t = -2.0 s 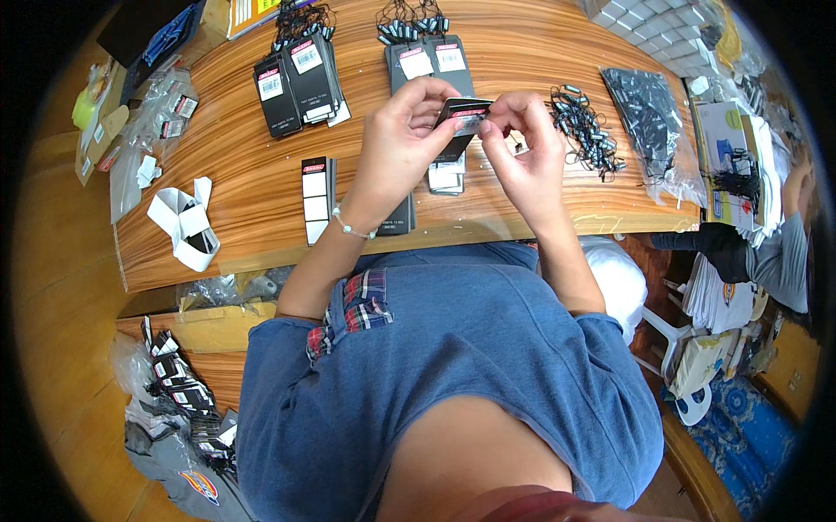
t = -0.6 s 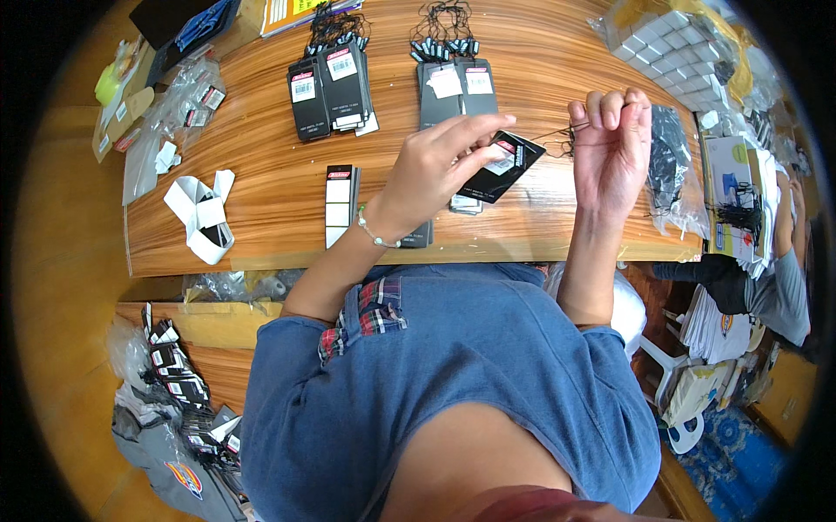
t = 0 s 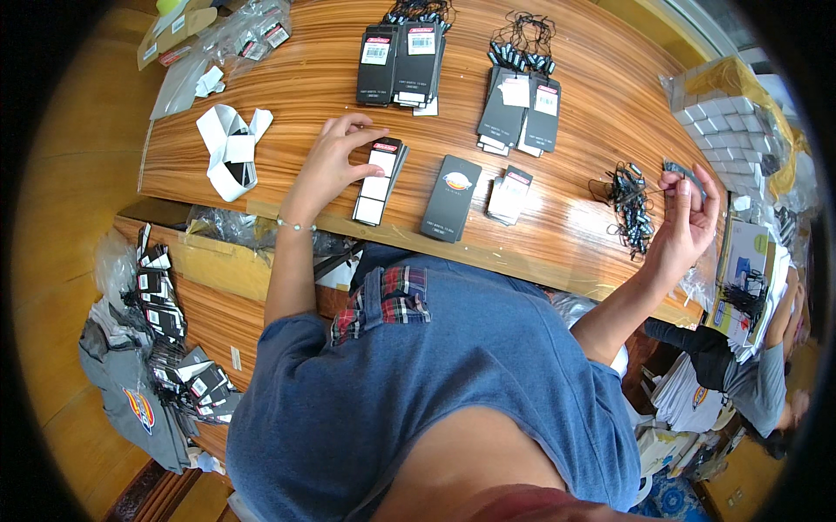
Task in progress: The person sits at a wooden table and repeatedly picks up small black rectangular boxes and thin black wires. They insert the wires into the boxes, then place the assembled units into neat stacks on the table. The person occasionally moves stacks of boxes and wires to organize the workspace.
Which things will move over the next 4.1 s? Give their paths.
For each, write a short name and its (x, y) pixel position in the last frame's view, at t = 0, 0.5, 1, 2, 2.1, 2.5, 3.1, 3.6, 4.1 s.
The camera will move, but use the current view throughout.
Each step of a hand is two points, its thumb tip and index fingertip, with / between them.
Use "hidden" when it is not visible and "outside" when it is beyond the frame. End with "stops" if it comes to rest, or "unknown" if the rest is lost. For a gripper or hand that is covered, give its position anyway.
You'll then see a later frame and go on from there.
black hang tag with barcode card: (600, 192) (602, 181) (589, 196) (581, 163) (592, 169) (650, 153) (648, 146) (623, 131) (627, 161)
black string with plastic seal: (627, 188) (605, 173) (590, 174) (592, 152) (601, 145) (638, 116) (661, 122) (622, 96) (626, 107)
narrow tag with white panels: (378, 180) (517, 122) (583, 155) (603, 42) (612, 41) (627, 113) (646, 141) hidden hidden
left hand: (378, 171)/(384, 130) (505, 105)/(498, 81) (585, 146)/(589, 125) (615, 131)/(637, 133) (610, 132)/(632, 135) (585, 102)/(595, 95) (615, 158)/(614, 131) (609, 87)/(618, 73) (618, 83)/(621, 76)
right hand: (685, 182)/(692, 168) (623, 156)/(626, 150) (603, 144)/(610, 148) (649, 135)/(641, 121) (658, 133)/(651, 123) (724, 156)/(722, 150) (727, 155)/(727, 146) (660, 125)/(667, 117) (641, 116)/(650, 112)

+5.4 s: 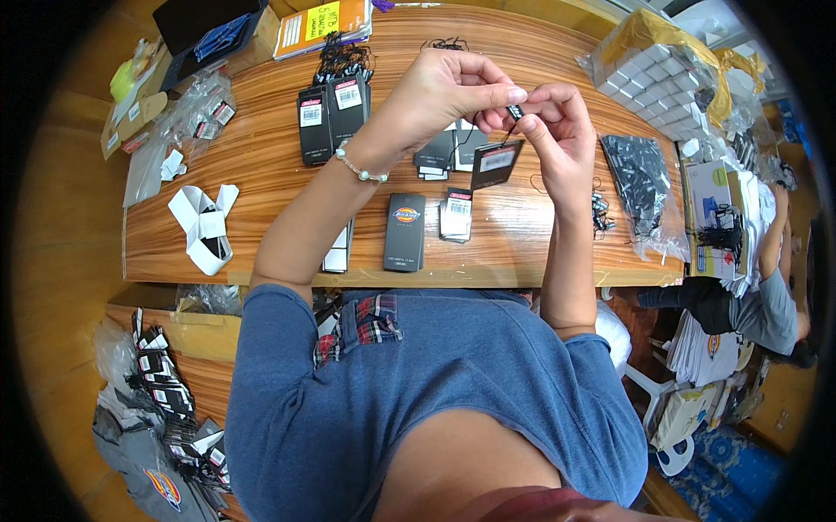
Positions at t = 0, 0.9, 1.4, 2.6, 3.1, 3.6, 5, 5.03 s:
black hang tag with barcode card: (496, 164) (496, 122) (479, 129) stops
black string with plastic seal: (515, 112) (533, 50) (503, 67) (457, 72) (458, 78) hidden hidden hidden
black logo hang tag: (404, 232) (404, 232) (404, 232) (404, 232) (404, 232) (403, 230) (457, 220) (457, 220)
left hand: (517, 94)/(516, 94) (504, 118)/(510, 92) (475, 105)/(476, 94) (414, 159)/(407, 126) (392, 199)/(387, 164) (403, 226)/(400, 190) (441, 205)/(440, 185) (441, 204)/(440, 184)
right hand: (518, 114)/(525, 96) (534, 56)/(510, 58) (509, 55)/(490, 58) (443, 46)/(453, 51) (462, 29)/(463, 29) (470, 210)/(471, 187) (572, 183)/(572, 179) (576, 186)/(576, 181)

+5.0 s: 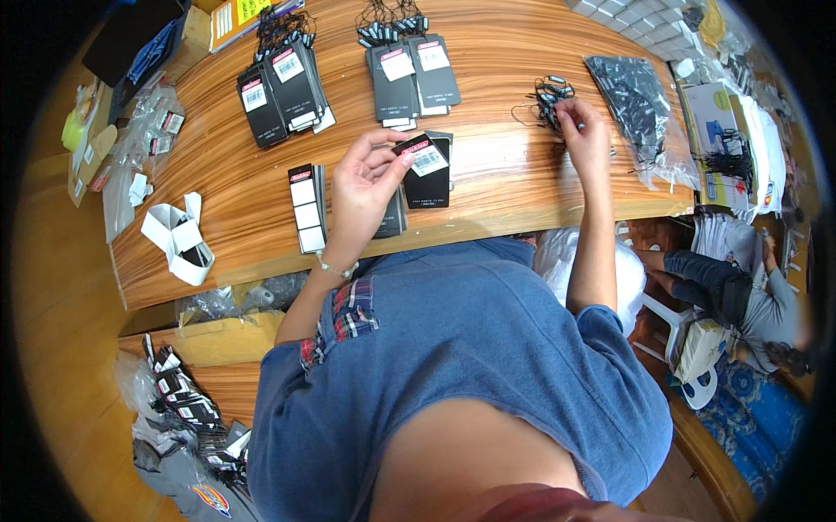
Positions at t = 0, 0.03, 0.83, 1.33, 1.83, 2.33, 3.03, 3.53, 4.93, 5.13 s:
black logo hang tag: (428, 174) (429, 173) (497, 152) (452, 150) (445, 123) (440, 80) (442, 65) (456, 69) (424, 53) (433, 57)
small barcode tag: (423, 155) (423, 155) (491, 153) (472, 141) (464, 107) (447, 72) (448, 66) (460, 71) hidden hidden
black string with plastic seal: (560, 110) (564, 111) (581, 100) (519, 114) (533, 93) (468, 108) (466, 138) (462, 137) (466, 119) (499, 74)
left hand: (410, 158)/(405, 137) (410, 157)/(405, 135) (476, 144)/(484, 136) (459, 133)/(465, 122) (448, 102)/(448, 86) (435, 73)/(425, 51) (438, 78)/(435, 64) (443, 87)/(448, 72) (458, 108)/(474, 103) (465, 108)/(481, 103)
right hand: (560, 112)/(559, 107) (565, 114)/(564, 109) (597, 102)/(587, 93) (627, 126)/(620, 86) (633, 73)/(623, 59) (475, 71)/(480, 59) (456, 71)/(471, 62) (462, 75)/(468, 65) (482, 87)/(487, 84) (521, 53)/(521, 56)

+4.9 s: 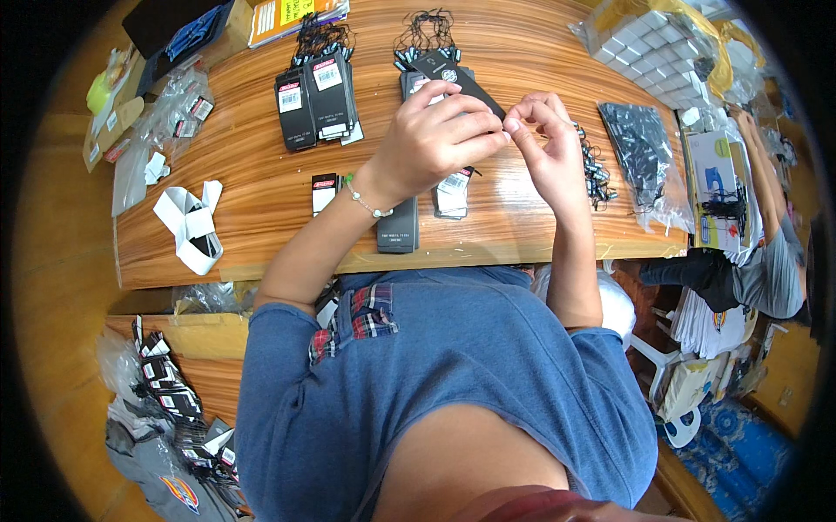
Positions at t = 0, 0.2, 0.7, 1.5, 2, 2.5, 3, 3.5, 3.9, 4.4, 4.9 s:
black logo hang tag: (464, 86) (471, 91) (499, 152) (471, 168) (490, 161) (511, 166) (517, 150) (553, 128) (565, 129) (564, 142) (533, 128)
black string with plastic seal: (490, 151) (526, 114) (510, 137) (481, 167) hidden hidden hidden (585, 112) (600, 108) (584, 118) (567, 103)
narrow tag with white panels: (324, 196) (324, 196) (324, 196) (371, 151) (469, 140) (514, 121) (490, 54) (552, 99) (566, 123) (566, 141) hidden
left hand: (487, 140)/(502, 138) (492, 141)/(506, 138) (360, 157)/(354, 129) (371, 127)/(357, 114) (478, 127)/(479, 102) (513, 130)/(521, 109) (539, 119)/(562, 109) (528, 105)/(535, 102) (555, 141)/(548, 121) (551, 132)/(561, 116) (546, 91)/(554, 83)
right hand: (508, 124)/(513, 121) (547, 97)/(546, 100) (611, 100)/(612, 86) (503, 128)/(511, 114) (507, 124)/(523, 107) (539, 122)/(556, 105) (583, 106)/(573, 93) (664, 114)/(659, 106) (665, 114)/(660, 104) (660, 119)/(656, 104) (575, 112)/(589, 96)

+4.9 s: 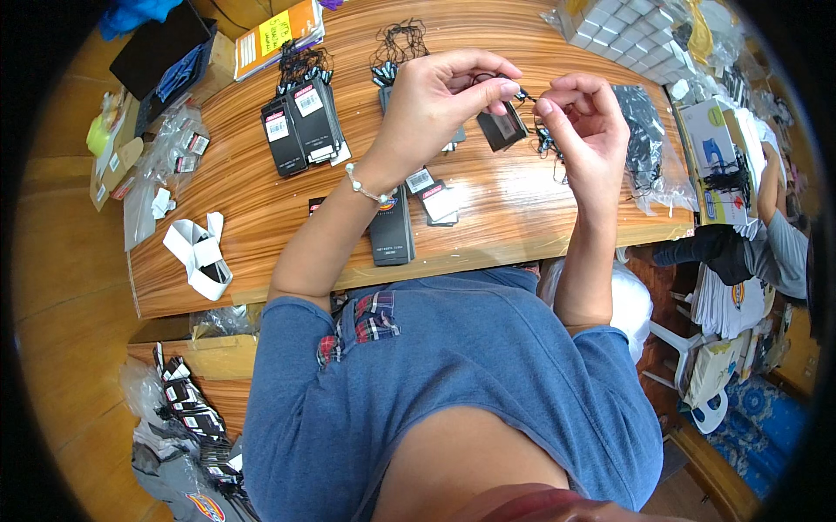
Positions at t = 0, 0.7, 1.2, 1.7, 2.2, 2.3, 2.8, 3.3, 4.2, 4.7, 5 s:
black logo hang tag: (503, 127) (500, 136) (488, 138) (492, 106) (428, 107) (412, 114) (407, 121) stops
small barcode tag: (418, 180) (418, 180) (418, 180) (418, 180) (418, 180) (418, 180) (418, 180) (420, 182) (439, 161) (440, 166) (420, 187)
black string with plastic seal: (525, 95) (525, 93) (518, 104) (517, 32) (444, 39) (425, 42) (410, 55) (395, 65) hidden hidden hidden
left hand: (507, 87)/(515, 77) (511, 82)/(517, 78) (518, 92)/(520, 93) (500, 106)/(481, 61) (422, 99)/(414, 70) (412, 104)/(401, 78) (411, 112)/(384, 84) (421, 198)/(418, 174) (421, 174)/(427, 159) (386, 222)/(378, 178) (385, 213)/(374, 174)
right hand: (542, 103)/(554, 84) (542, 99)/(556, 81) (529, 103)/(540, 85) (534, 50)/(512, 63) outside/(451, 5) outside (399, 12)/(395, 19) (432, 125)/(429, 125) (456, 151)/(450, 151) (454, 170)/(448, 140) (433, 184)/(427, 161)

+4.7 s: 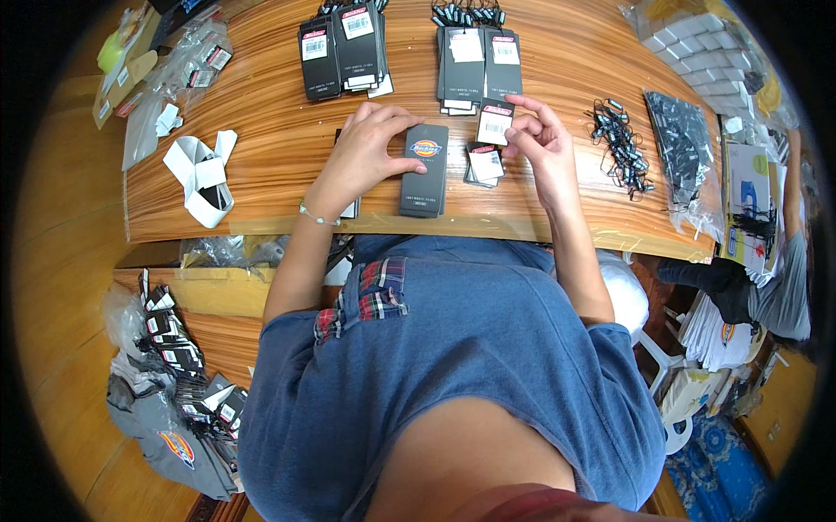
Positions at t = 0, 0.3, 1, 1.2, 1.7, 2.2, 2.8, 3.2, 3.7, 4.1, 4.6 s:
small barcode tag: (494, 123) (470, 138) (455, 135) (465, 135) (498, 141) (603, 157) (598, 165) (601, 187) (566, 90) (563, 77) (565, 76)
black logo hang tag: (423, 170) (425, 163) (487, 151) (501, 147) (534, 154) (628, 160) (621, 180) (630, 202) (602, 101) (597, 89) (598, 85)
black string with plastic seal: hidden hidden hidden (624, 155) (652, 148) (635, 179) (643, 178) (642, 191) (642, 150) (640, 149) (634, 182)
left hand: (420, 168)/(420, 120) (422, 159)/(418, 114) (443, 133)/(444, 109) (454, 132)/(459, 109) (489, 134)/(496, 121) (604, 143)/(612, 144) (598, 155)/(608, 151) (603, 176)/(612, 174) (562, 87)/(570, 70) (558, 70)/(558, 47) (561, 79)/(568, 64)
right hand: (508, 130)/(507, 98) (485, 140)/(482, 114) (544, 133)/(556, 108) (625, 152)/(630, 147) (657, 138)/(657, 129) (634, 133)/(633, 122) (676, 151)/(680, 131) (682, 188)/(692, 166) (661, 127)/(650, 120) (582, 92)/(583, 96) (577, 86)/(576, 89)

